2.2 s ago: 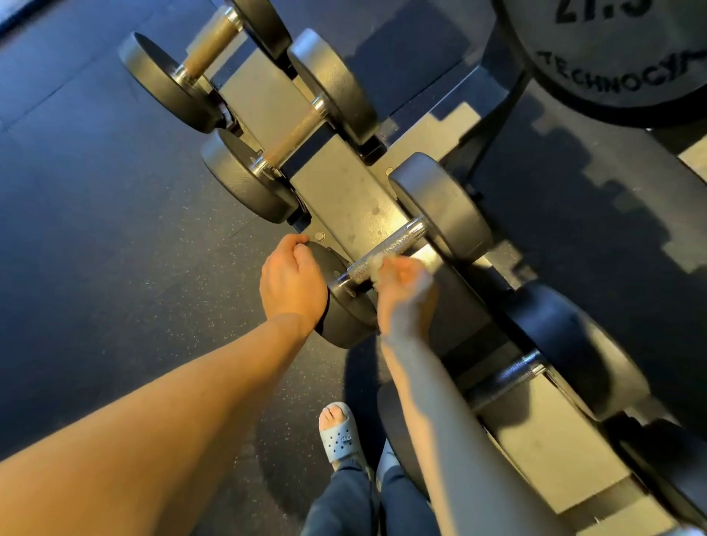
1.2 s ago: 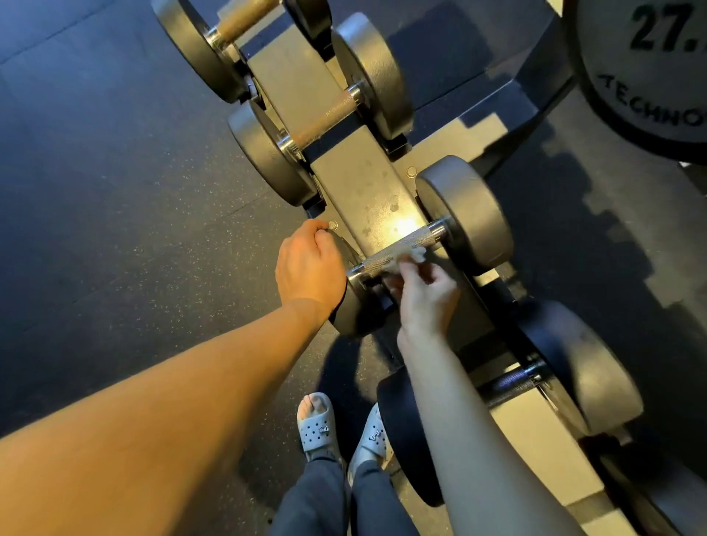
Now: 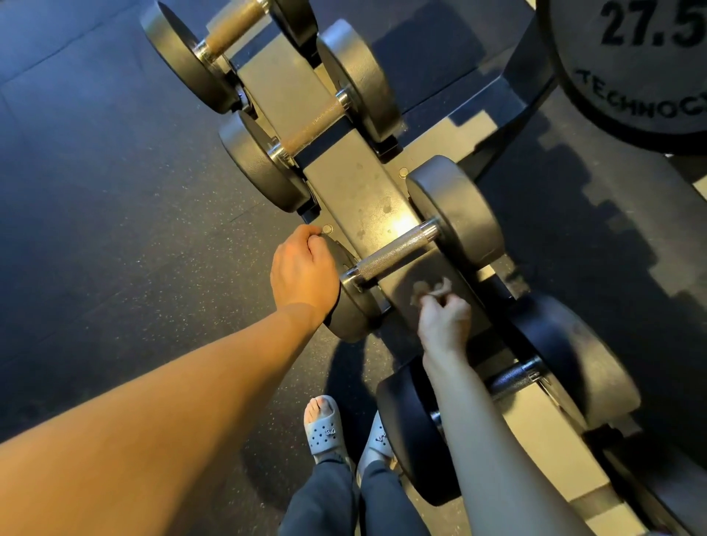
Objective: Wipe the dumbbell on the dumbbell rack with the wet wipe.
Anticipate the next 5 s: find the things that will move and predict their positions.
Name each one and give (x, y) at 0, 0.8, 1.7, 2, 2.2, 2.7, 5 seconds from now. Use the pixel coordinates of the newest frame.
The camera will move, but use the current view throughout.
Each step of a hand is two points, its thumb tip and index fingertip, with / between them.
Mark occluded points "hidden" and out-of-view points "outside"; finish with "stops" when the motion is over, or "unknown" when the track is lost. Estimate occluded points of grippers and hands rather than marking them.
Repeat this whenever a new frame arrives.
crumpled white wet wipe: (431, 291) (374, 277) (396, 303) (392, 282) (371, 254) (401, 216) (422, 224)
left hand: (307, 236)/(319, 228) (314, 235)/(322, 229) (377, 278)/(403, 275) (382, 270)/(388, 268) (356, 228)/(355, 234) (385, 212)/(397, 206) (432, 236)/(425, 229)
right hand: (423, 293)/(418, 295) (375, 280)/(376, 282) (382, 305)/(378, 296) (380, 290)/(368, 282) (364, 267)/(353, 260) (382, 222)/(385, 210) (477, 158)/(463, 185)

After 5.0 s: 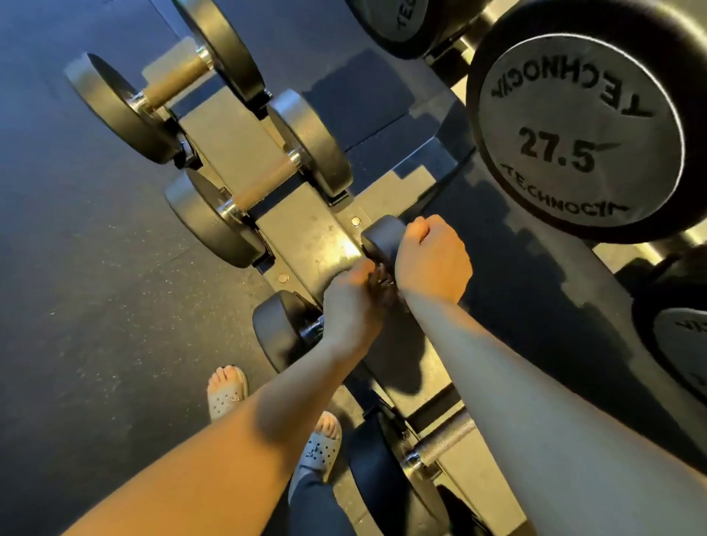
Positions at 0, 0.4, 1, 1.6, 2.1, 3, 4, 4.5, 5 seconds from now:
crumpled white wet wipe: (379, 276) (372, 265) (363, 250) (372, 264) (381, 276) (265, 185) (259, 219) hidden hidden
right hand: (424, 220)/(414, 243) (421, 216)/(410, 237) (420, 220)/(413, 239) (421, 221)/(413, 239) (420, 223)/(413, 242) (258, 187)/(253, 184) (255, 216)/(263, 214) (216, 179)/(210, 184) (233, 206)/(238, 201)

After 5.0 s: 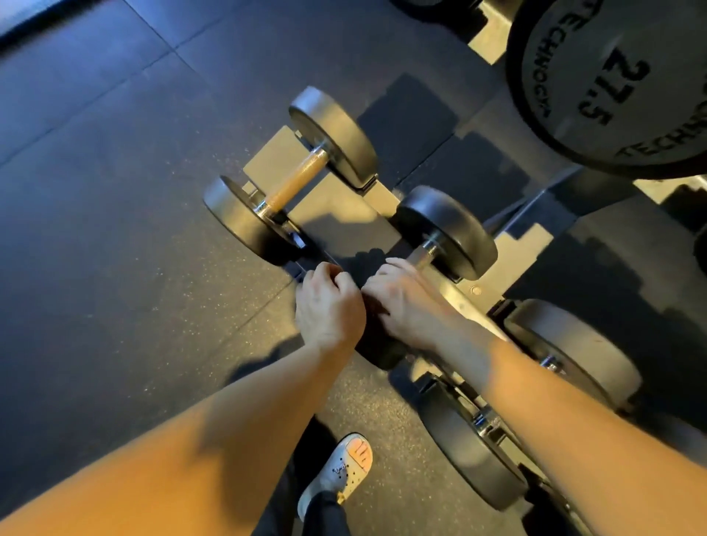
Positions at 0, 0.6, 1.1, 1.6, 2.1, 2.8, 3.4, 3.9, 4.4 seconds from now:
crumpled white wet wipe: hidden (392, 297) (432, 252) (412, 246) (391, 240) (403, 269) (412, 291) (421, 281) (409, 257)
right hand: (370, 303)/(368, 293) (393, 298)/(393, 300) (438, 259)/(446, 257) (425, 248)/(426, 241) (400, 255)/(392, 239) (399, 310)/(378, 290) (409, 298)/(410, 293) (426, 278)/(422, 268) (416, 263)/(406, 261)

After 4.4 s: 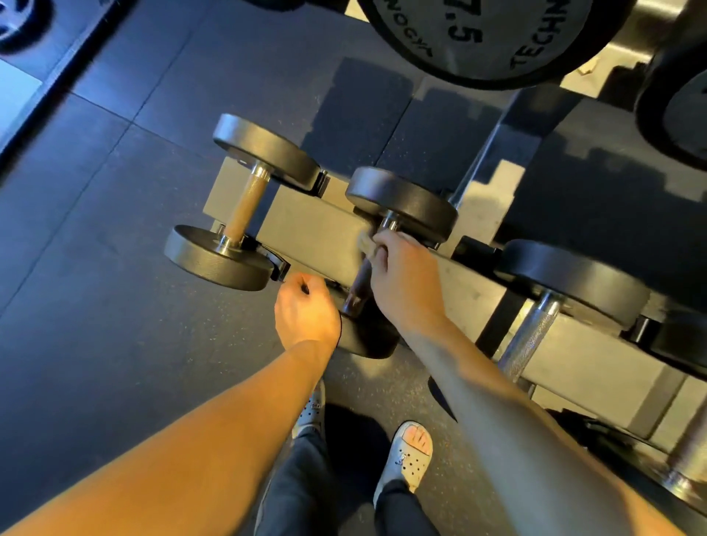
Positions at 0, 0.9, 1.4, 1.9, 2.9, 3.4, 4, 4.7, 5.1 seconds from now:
crumpled white wet wipe: (367, 243) (243, 233) (215, 232) hidden hidden (247, 218) (225, 208) (227, 232) (224, 223)
left hand: (308, 280)/(321, 293) (164, 227)/(175, 223) (176, 217)/(190, 218) (178, 214)/(192, 217) (176, 217)/(194, 224) (178, 215)/(194, 224) (194, 212)/(206, 221) (209, 215)/(222, 221) (219, 218)/(229, 206)
right hand: (375, 246)/(367, 248) (245, 240)/(249, 232) (230, 233)/(227, 238) (231, 241)/(233, 242) (251, 246)/(240, 235) (242, 222)/(241, 223) (229, 209)/(229, 214) (229, 239)/(223, 238) (229, 232)/(226, 233)

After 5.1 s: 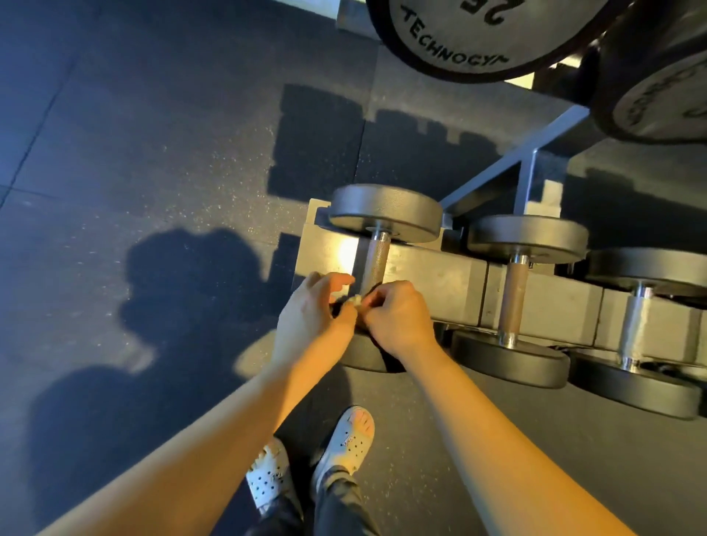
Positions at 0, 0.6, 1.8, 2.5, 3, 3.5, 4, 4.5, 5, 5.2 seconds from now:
crumpled white wet wipe: (353, 302) (379, 241) hidden (371, 297) (369, 309) (258, 153) hidden outside hidden hidden
left hand: (353, 298)/(351, 281) (364, 234)/(377, 245) (378, 230)/(392, 228) (373, 286)/(365, 283) (371, 314)/(360, 312) (256, 157)/(235, 142) unknown
right hand: (360, 310)/(359, 312) (406, 156)/(407, 191) (398, 174)/(391, 198) (396, 177)/(392, 198) (397, 174)/(394, 194) (324, 92)/(314, 111) unknown

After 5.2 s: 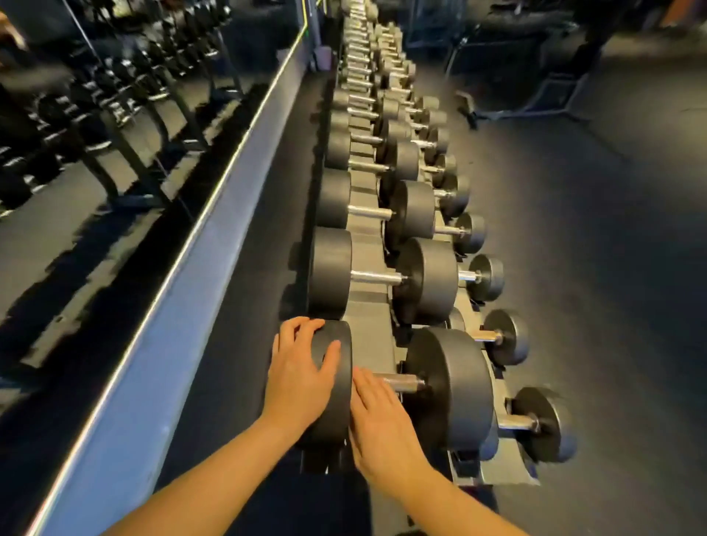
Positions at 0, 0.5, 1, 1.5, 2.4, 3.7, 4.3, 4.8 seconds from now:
crumpled white wet wipe: hidden hidden (358, 372) (371, 371) (397, 369) hidden hidden (418, 377)
left hand: (334, 342)/(325, 321) (334, 341)/(324, 320) (334, 343)/(324, 320) (332, 342)/(322, 319) (389, 374)/(390, 378) (412, 369)/(418, 382) (421, 386)/(419, 384) (405, 386)/(405, 389)
right hand: (349, 423)/(346, 380) (349, 373)/(349, 381) (365, 396)/(361, 384) (374, 383)/(382, 394) (403, 351)/(403, 358) (437, 335)/(422, 341) stops

